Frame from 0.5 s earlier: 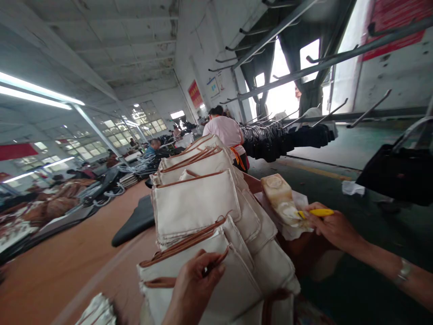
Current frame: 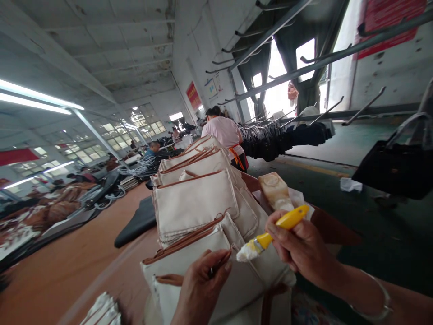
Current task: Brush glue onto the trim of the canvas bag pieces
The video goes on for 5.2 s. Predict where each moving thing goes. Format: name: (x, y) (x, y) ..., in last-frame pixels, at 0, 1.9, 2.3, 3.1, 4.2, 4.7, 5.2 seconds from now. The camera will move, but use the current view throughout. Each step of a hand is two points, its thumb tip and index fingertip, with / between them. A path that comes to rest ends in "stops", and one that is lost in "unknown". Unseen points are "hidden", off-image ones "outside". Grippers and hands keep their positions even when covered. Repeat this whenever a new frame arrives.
yellow-handled glue brush: (271, 235) hidden (273, 224) (276, 225) (290, 219) (312, 194) (333, 183)
cream canvas pouch with brown trim: (213, 287) outside outside hidden hidden hidden hidden
cream canvas pouch with brown trim: (186, 256) (186, 256) (190, 279) (217, 269) (256, 289) (242, 280) (219, 294)
left hand: (233, 262)/(234, 263) outside (177, 265)/(178, 254) (216, 244)/(217, 246) (246, 262)/(245, 265) (222, 238)/(219, 251) (181, 263)/(186, 304)

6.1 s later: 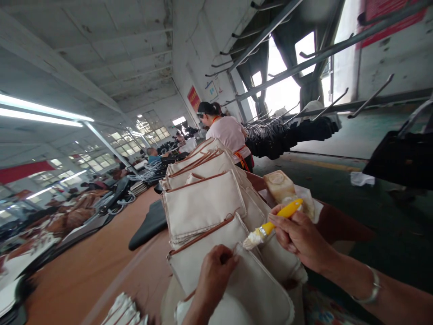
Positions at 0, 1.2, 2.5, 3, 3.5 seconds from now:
yellow-handled glue brush: (272, 225) (291, 240) (286, 221) (304, 222) (319, 233)
cream canvas pouch with brown trim: (244, 291) (266, 319) outside outside hidden
cream canvas pouch with brown trim: (277, 303) (277, 303) (277, 303) outside (256, 302)
left hand: (235, 257)/(232, 262) (258, 294)/(261, 296) (177, 304)/(177, 305) (275, 304)/(277, 296) (257, 272)/(255, 275)
right hand: (270, 216)/(273, 221) (279, 237)/(283, 238) (284, 218)/(288, 217) (302, 214)/(305, 217) (316, 221)/(318, 229)

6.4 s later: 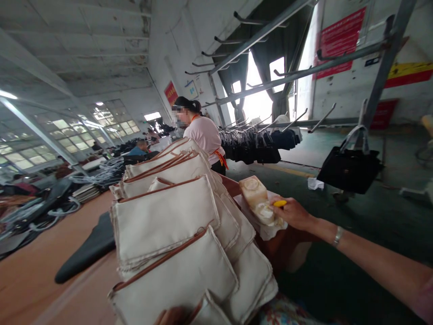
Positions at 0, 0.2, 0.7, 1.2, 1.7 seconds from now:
yellow-handled glue brush: (276, 206) (284, 218) (271, 241) (256, 261) (243, 277)
right hand: (273, 210)/(272, 212) (281, 222)/(277, 222) (271, 232)/(273, 238) (249, 252)/(253, 261) (240, 264)/(245, 268)

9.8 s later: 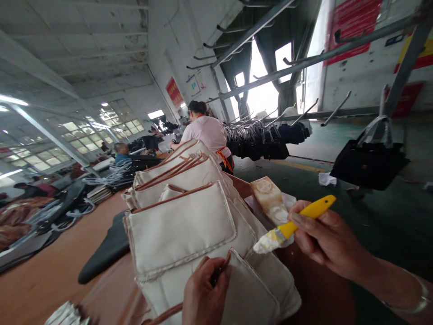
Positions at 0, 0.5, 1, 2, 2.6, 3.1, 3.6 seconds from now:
yellow-handled glue brush: (292, 226) (275, 219) (272, 232) (313, 201) (331, 201) (253, 234) (209, 244)
cream canvas pouch with brown trim: (233, 293) (237, 297) (245, 308) (255, 319) outside (204, 306) (221, 315)
left hand: (229, 268)/(231, 271) (236, 273)/(236, 280) (240, 285)/(235, 294) (229, 286)/(233, 299) outside (182, 265)/(179, 271) (199, 288)/(201, 276)
right hand: (294, 217)/(292, 225) (269, 215)/(271, 223) (264, 218)/(270, 223) (318, 191)/(316, 202) (336, 186)/(337, 199) (254, 223)/(256, 232) (203, 230)/(211, 239)

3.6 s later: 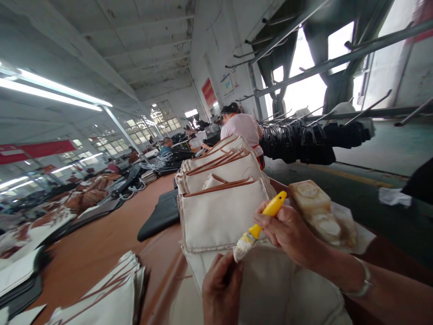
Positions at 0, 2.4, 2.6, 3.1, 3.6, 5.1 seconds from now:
yellow-handled glue brush: (259, 227) (327, 226) (332, 224) (311, 228) (319, 222) (418, 200)
cream canvas pouch with brown trim: (274, 289) (102, 290) (102, 290) hidden hidden hidden
cream canvas pouch with brown trim: (223, 215) (240, 283) (242, 281) (268, 279) (281, 281) hidden
left hand: (243, 264)/(242, 255) (219, 265)/(217, 252) (266, 243)/(262, 241) (276, 251)/(278, 253) (279, 259)/(279, 264) unknown
right hand: (254, 212)/(259, 223) (329, 213)/(344, 237) (334, 212)/(346, 232) (309, 215)/(311, 225) (316, 213)/(318, 223) outside/(413, 196)

